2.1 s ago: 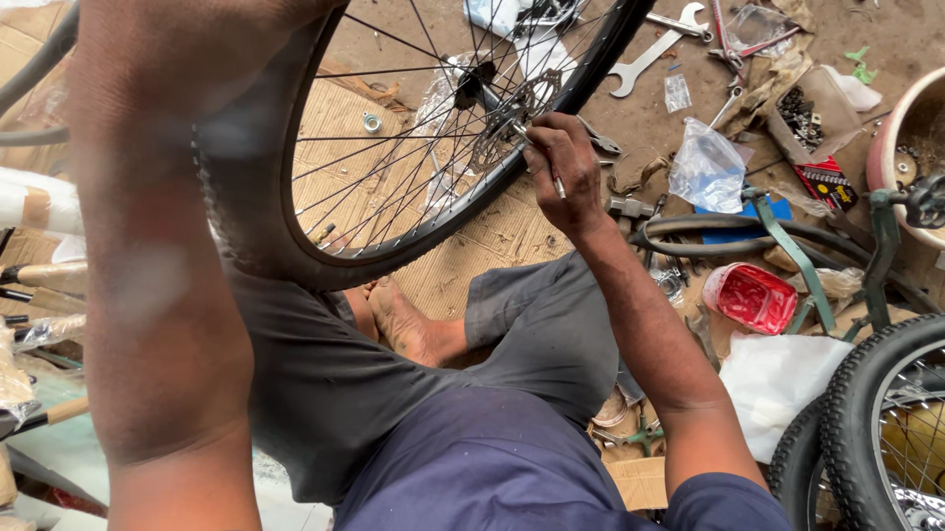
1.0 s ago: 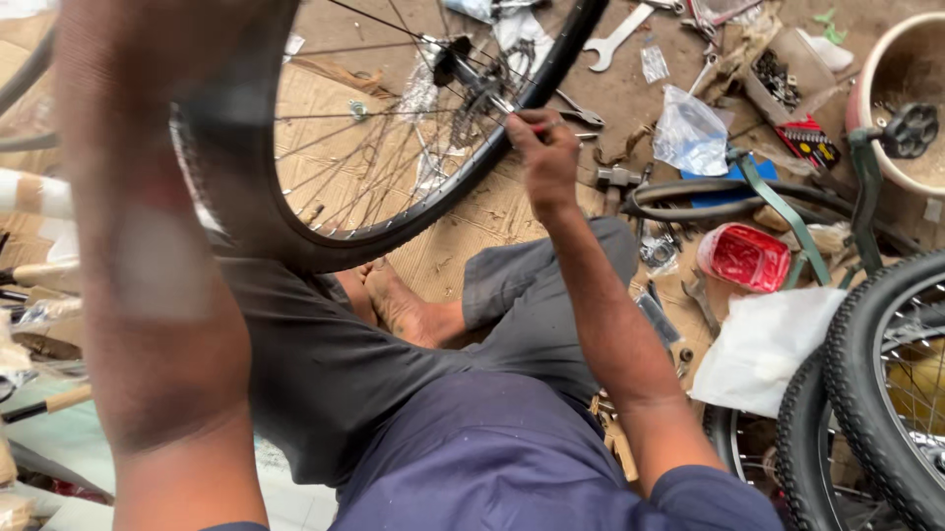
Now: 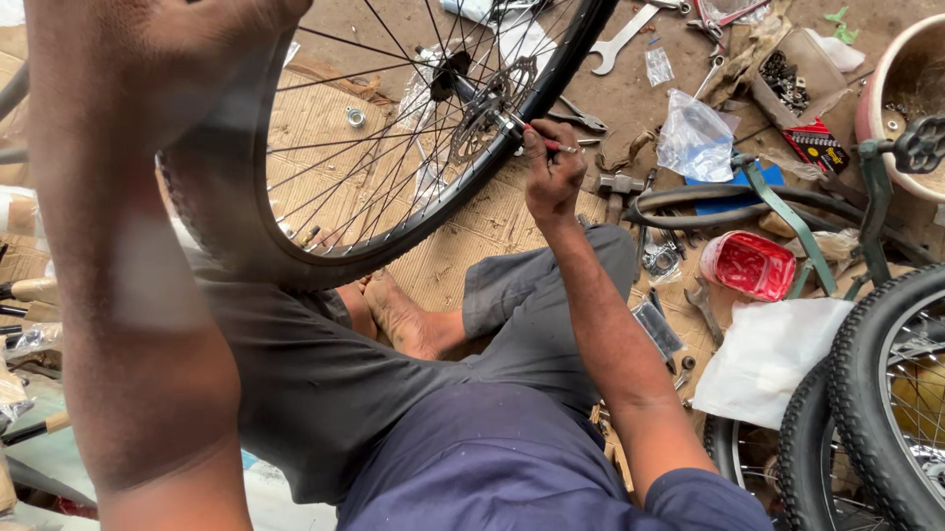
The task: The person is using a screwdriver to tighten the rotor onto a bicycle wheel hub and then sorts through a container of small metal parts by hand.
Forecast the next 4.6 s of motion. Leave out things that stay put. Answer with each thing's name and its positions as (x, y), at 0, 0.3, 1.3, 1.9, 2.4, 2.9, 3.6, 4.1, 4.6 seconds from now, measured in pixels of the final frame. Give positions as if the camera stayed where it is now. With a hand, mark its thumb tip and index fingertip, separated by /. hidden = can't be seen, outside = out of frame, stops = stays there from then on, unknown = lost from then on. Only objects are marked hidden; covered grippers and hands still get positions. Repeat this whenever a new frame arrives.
bicycle wheel with knobby tire: (447, 80) (450, 63) (490, 89) (461, 139) (469, 95) (468, 87) (454, 80) stops
red Y-shaped hex wrench: (545, 142) (551, 144) (540, 139) (539, 82) (543, 186) (536, 181) (527, 184) (530, 175) (522, 166)
left hand: (313, 66)/outside (314, 61)/outside (340, 184)/(288, 75) (295, 173)/(214, 33) (347, 107)/outside (330, 114)/outside (303, 108)/outside (301, 121)/outside (294, 97)/outside
right hand: (531, 132)/(535, 127) (541, 136)/(539, 132) (561, 126)/(537, 122) (572, 86)/(556, 48) (545, 192)/(547, 175) (532, 185)/(534, 171) (522, 186)/(522, 171) (548, 166)/(536, 163) (522, 172)/(522, 163)

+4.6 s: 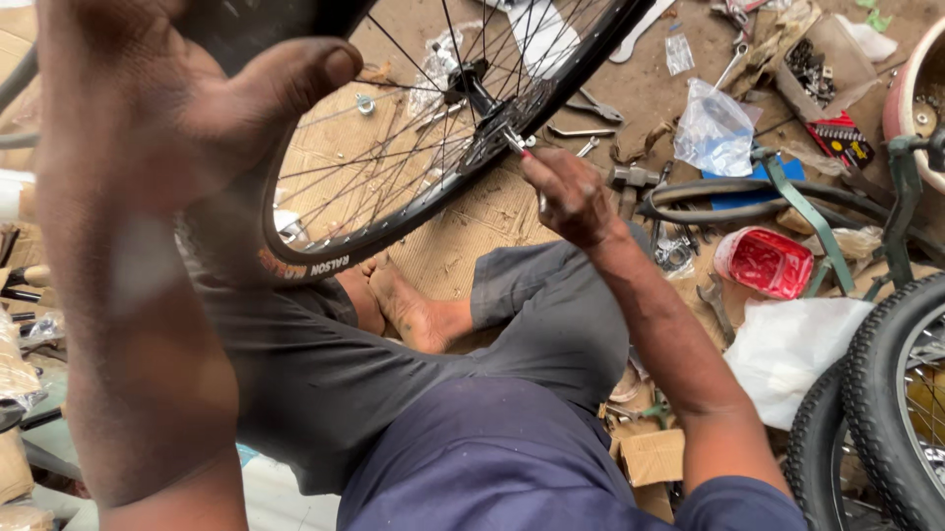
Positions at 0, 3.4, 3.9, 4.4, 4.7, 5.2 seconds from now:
bicycle wheel with knobby tire: (464, 83) hidden hidden hidden (443, 51) (436, 50)
red Y-shaped hex wrench: (532, 161) (538, 144) (531, 145) (531, 135) (532, 132) (528, 143)
right hand: (532, 167)/(533, 158) (553, 119)/(536, 123) (537, 174)/(559, 157) (509, 126)/(532, 127) (529, 112)/(526, 124) (520, 115)/(512, 106)

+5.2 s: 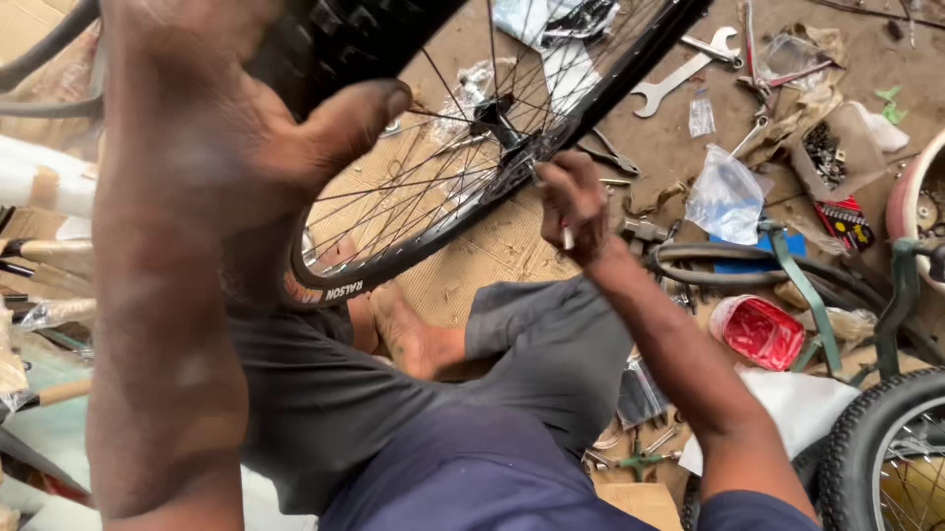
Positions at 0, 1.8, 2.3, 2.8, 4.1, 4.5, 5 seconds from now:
bicycle wheel with knobby tire: (490, 112) hidden hidden (481, 146) (474, 124) (514, 170) (575, 281)
red Y-shaped hex wrench: (555, 195) (548, 186) (551, 187) (548, 186) (552, 291) stops
metal pliers: (611, 156) (611, 156) (611, 156) (611, 156) (637, 153) (662, 250) (635, 313)
right hand: (552, 167)/(545, 157) (527, 178)/(539, 170) (541, 172)/(551, 182) (536, 167)/(539, 176) (625, 185)/(638, 180) (659, 241)/(648, 238) (569, 314)/(579, 286)

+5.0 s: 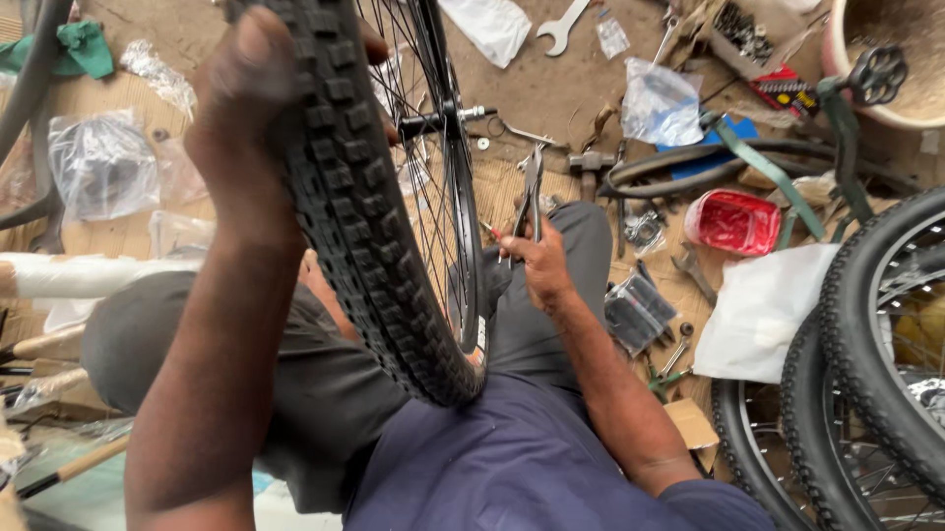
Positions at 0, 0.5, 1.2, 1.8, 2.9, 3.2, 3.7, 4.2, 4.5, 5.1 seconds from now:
bicycle wheel with knobby tire: (391, 145) (386, 144) (397, 133) (395, 117) (421, 124) (414, 124) (412, 115) (418, 113) (404, 127) (410, 119)
metal pliers: (530, 195) (482, 175) (490, 171) (486, 166) (492, 171) (486, 165) (486, 146) (490, 151) (485, 154) (488, 161)
left hand: (233, 54)/(332, 49) (235, 54)/(353, 71) (349, 38)/(393, 51) (278, 23)/(374, 49) (326, 32)/(393, 64) (310, 26)/(399, 66) (345, 17)/(388, 76) (350, 25)/(390, 65) (321, 33)/(378, 76) (303, 24)/(389, 60)
right hand: (505, 234)/(508, 208) (486, 220)/(493, 166) (496, 223)/(494, 188) (489, 198)/(500, 147) (493, 217)/(502, 153) (489, 210)/(499, 147) (492, 213)/(496, 174) (488, 206)/(506, 137) (481, 203)/(479, 173) (494, 209)/(502, 141)

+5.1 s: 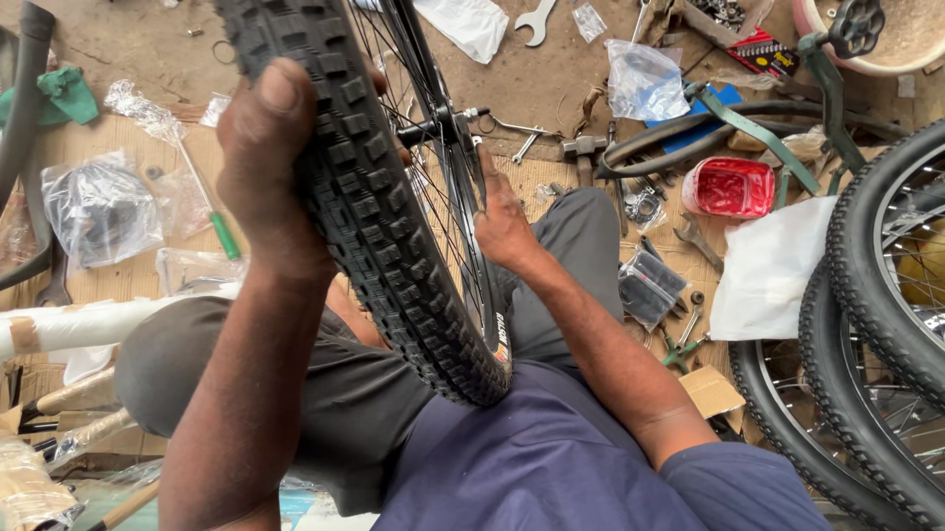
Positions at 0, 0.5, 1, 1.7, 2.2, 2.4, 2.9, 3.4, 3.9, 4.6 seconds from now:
bicycle wheel with knobby tire: (391, 150) (397, 152) (392, 127) (410, 132) (424, 124) (416, 126) (405, 125) (396, 126) (387, 132) (378, 132)
metal pliers: (474, 165) (481, 149) (510, 213) (516, 192) (474, 177) (478, 171) (462, 172) (464, 177) (460, 169) (458, 168)
left hand: (269, 77)/(362, 90) (321, 60)/(359, 119) (196, 42)/(226, 12) (278, 61)/(251, 18) (426, 165)/(371, 84) (422, 168)/(371, 83) (440, 176)/(375, 74) (427, 173)/(374, 96) (423, 176)/(370, 97) (430, 181)/(371, 91)
right hand: (486, 209)/(486, 141) (482, 203)/(484, 139) (519, 206)/(494, 227) (500, 221)/(503, 207) (477, 222)/(481, 170) (478, 215)/(484, 159) (458, 211)/(472, 151) (472, 229)/(468, 155) (469, 220)/(464, 167) (467, 224)/(466, 172)

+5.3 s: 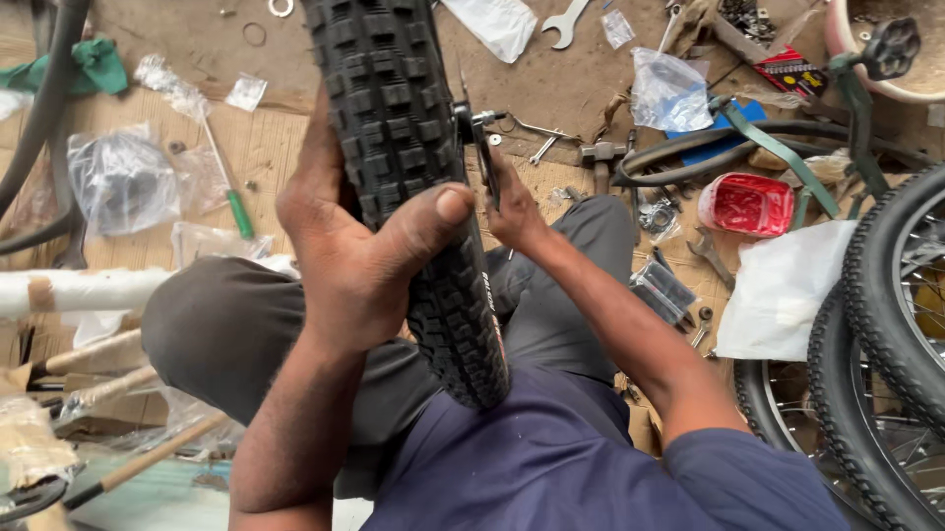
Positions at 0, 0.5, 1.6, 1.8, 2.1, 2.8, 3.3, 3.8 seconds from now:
left hand: (461, 206)/(409, 97) (452, 199)/(400, 97) (448, 197)/(399, 106) (444, 192)/(397, 109) (438, 191)/(394, 117) (432, 185)/(388, 115) (428, 197)/(379, 119) (433, 207)/(382, 121)
right hand: (484, 199)/(488, 143) (485, 196)/(488, 145) (480, 201)/(483, 148) (482, 229)/(491, 180) (480, 215)/(489, 155) (477, 228)/(475, 169) (485, 221)/(491, 174) (494, 227)/(499, 145)

